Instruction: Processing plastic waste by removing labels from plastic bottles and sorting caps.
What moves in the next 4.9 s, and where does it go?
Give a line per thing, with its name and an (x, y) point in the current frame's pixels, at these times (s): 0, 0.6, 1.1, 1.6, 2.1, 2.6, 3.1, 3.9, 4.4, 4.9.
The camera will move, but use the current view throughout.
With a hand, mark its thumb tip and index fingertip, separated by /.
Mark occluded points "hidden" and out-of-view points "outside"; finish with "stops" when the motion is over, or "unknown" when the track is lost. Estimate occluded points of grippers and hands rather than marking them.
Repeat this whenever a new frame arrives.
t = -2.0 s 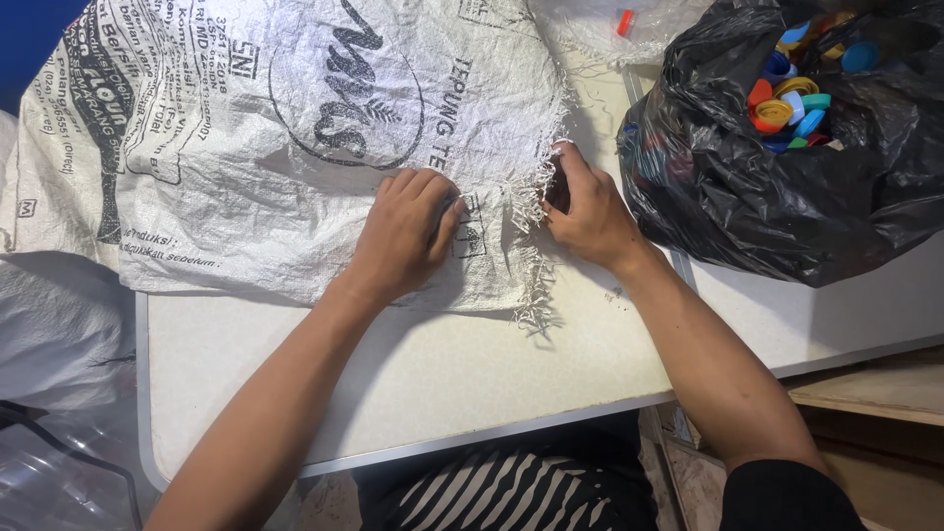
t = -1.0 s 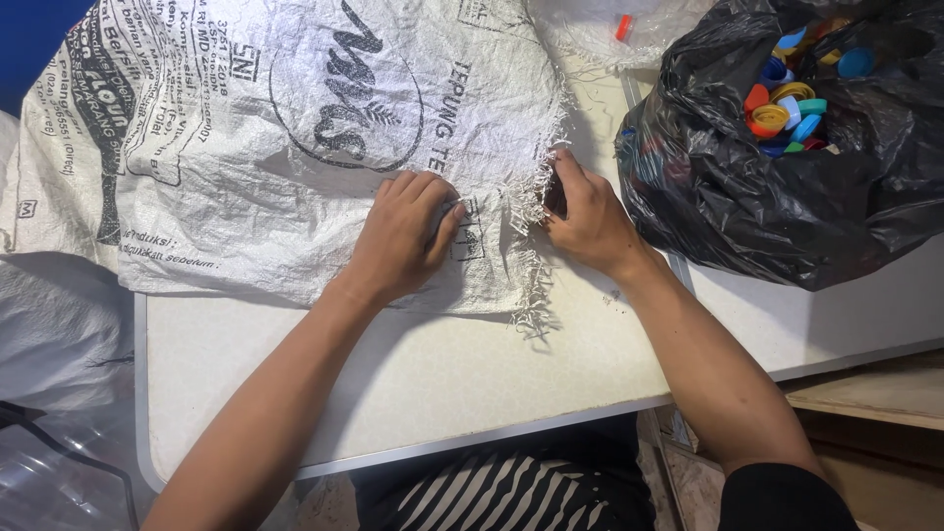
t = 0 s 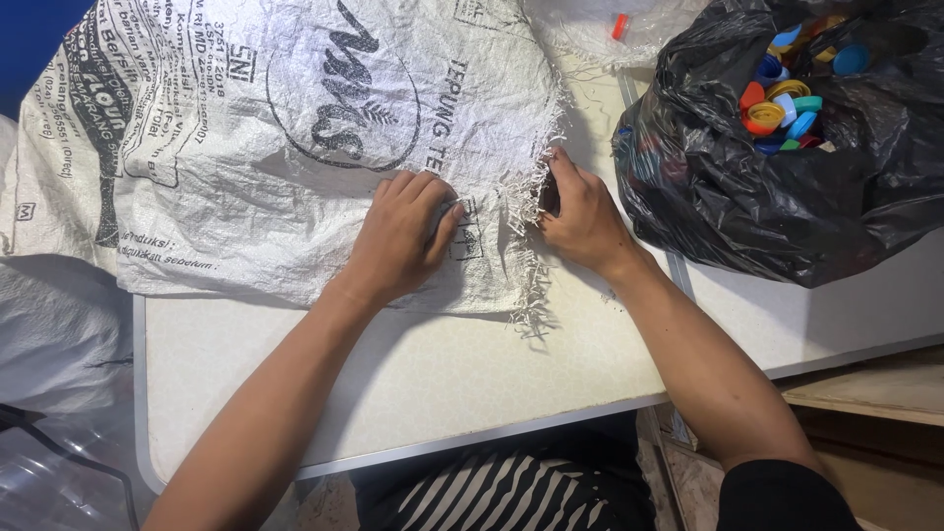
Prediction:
right hand: (536, 199)/(541, 165) (541, 198)/(543, 174) (537, 205)/(555, 212) (548, 168)/(552, 168) (527, 180)/(536, 169) (535, 170)/(543, 133) (552, 197)/(549, 177) (544, 229)/(532, 195) (532, 229)/(529, 192) (512, 221)/(503, 192)

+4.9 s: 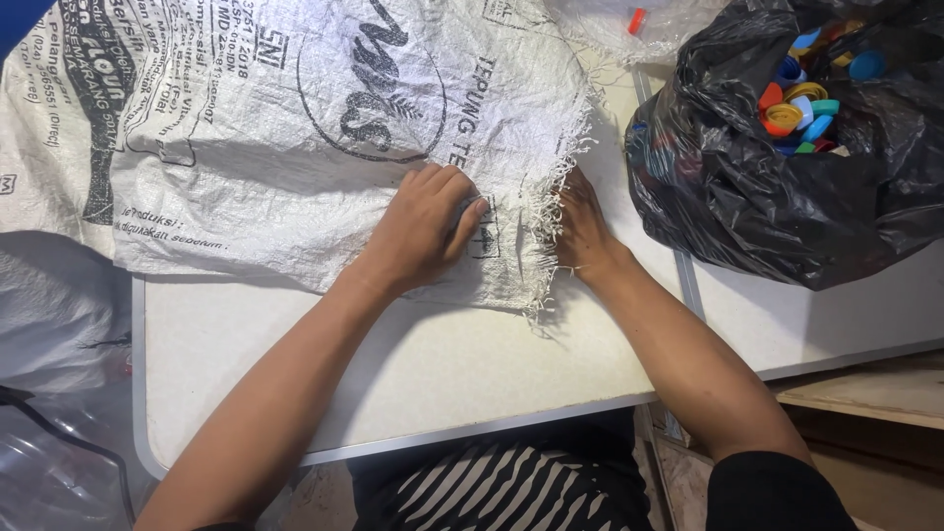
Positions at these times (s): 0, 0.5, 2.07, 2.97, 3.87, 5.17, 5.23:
clear plastic bottle with red neck ring: (594, 15) (594, 15) hidden hidden (529, 119) (496, 184) (496, 184)
left hand: (484, 207)/(468, 205) (487, 210)/(469, 205) (485, 208)/(469, 201) (486, 207)/(471, 197) (484, 213)/(468, 181) (488, 200)/(450, 167) (487, 201)/(451, 166)
right hand: (523, 214)/(515, 185) (559, 184)/(574, 196) unknown

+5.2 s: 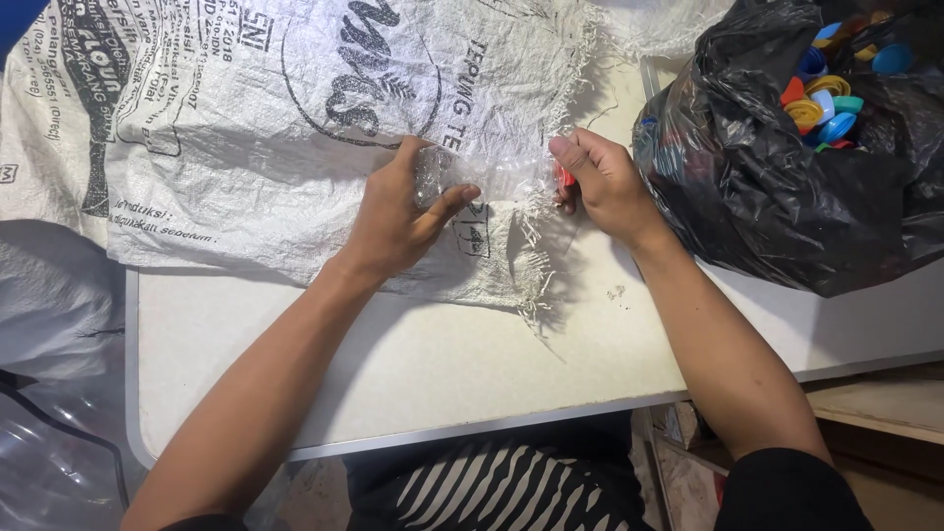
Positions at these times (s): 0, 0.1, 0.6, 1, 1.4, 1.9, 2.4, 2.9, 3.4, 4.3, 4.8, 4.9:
left hand: (477, 190)/(440, 156) (476, 191)/(441, 155) (473, 190)/(427, 139) (476, 190)/(434, 148) (474, 190)/(436, 150) (476, 190)/(436, 151) (476, 190)/(438, 155) stops
right hand: (558, 144)/(565, 176) (559, 142)/(562, 175) (557, 143)/(559, 184) (551, 149)/(552, 177) (553, 148)/(546, 177) (547, 152)/(543, 178) (548, 153)/(545, 175) (547, 152)/(544, 174) (546, 153)/(544, 174) (547, 154)/(546, 171) stops

